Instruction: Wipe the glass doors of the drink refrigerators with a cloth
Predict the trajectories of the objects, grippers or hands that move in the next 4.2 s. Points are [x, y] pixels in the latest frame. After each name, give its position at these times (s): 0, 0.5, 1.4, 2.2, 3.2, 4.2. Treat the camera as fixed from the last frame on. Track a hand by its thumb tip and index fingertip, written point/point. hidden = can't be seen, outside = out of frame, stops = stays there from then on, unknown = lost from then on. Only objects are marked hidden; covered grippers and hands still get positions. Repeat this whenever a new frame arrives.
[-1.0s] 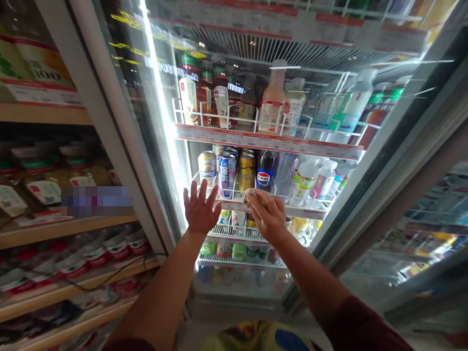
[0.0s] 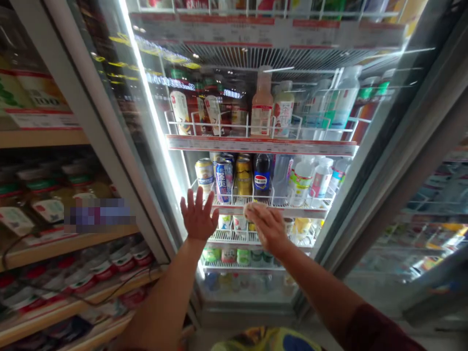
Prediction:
small crumpled beige cloth: [251, 210] [268, 224] [301, 228] [303, 222] [263, 203] [241, 203]
right hand: [258, 219]/[245, 211] [279, 229]/[266, 223] [308, 231]/[300, 226] [309, 225]/[301, 218] [266, 213]/[257, 204] [244, 214]/[234, 206]

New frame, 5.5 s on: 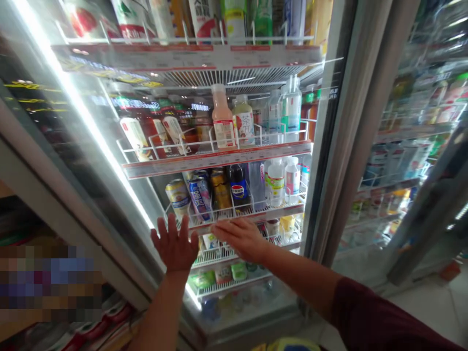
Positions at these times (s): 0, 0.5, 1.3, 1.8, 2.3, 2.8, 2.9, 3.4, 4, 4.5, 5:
small crumpled beige cloth: [217, 229] [241, 227] [270, 229] [295, 208] [308, 202] [281, 207] [263, 227] [239, 225] [227, 215] [205, 238] [205, 243]
left hand: [196, 231]/[186, 216] [195, 231]/[185, 216] [194, 230]/[183, 217] [194, 231]/[184, 216] [195, 231]/[184, 216] [196, 230]/[186, 217] [197, 231]/[186, 217] [197, 231]/[187, 217] [196, 231]/[187, 217] [197, 231]/[187, 217] [207, 254]/[204, 237]
right hand: [226, 231]/[213, 225] [251, 231]/[239, 224] [278, 229]/[269, 222] [298, 212]/[294, 205] [309, 207]/[311, 199] [287, 211]/[282, 200] [273, 222]/[264, 214] [245, 227]/[234, 218] [233, 224]/[222, 214] [209, 244]/[201, 236] [211, 251]/[206, 240]

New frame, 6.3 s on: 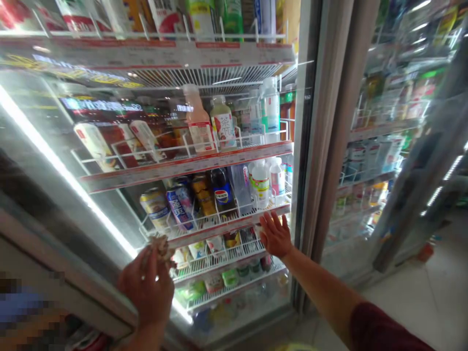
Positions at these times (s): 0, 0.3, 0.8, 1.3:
small crumpled beige cloth: [161, 252] [158, 247] [177, 239] [206, 235]
left hand: [163, 259]/[159, 247] [160, 254]/[156, 241] [178, 246]/[175, 234] [204, 243]/[205, 229]

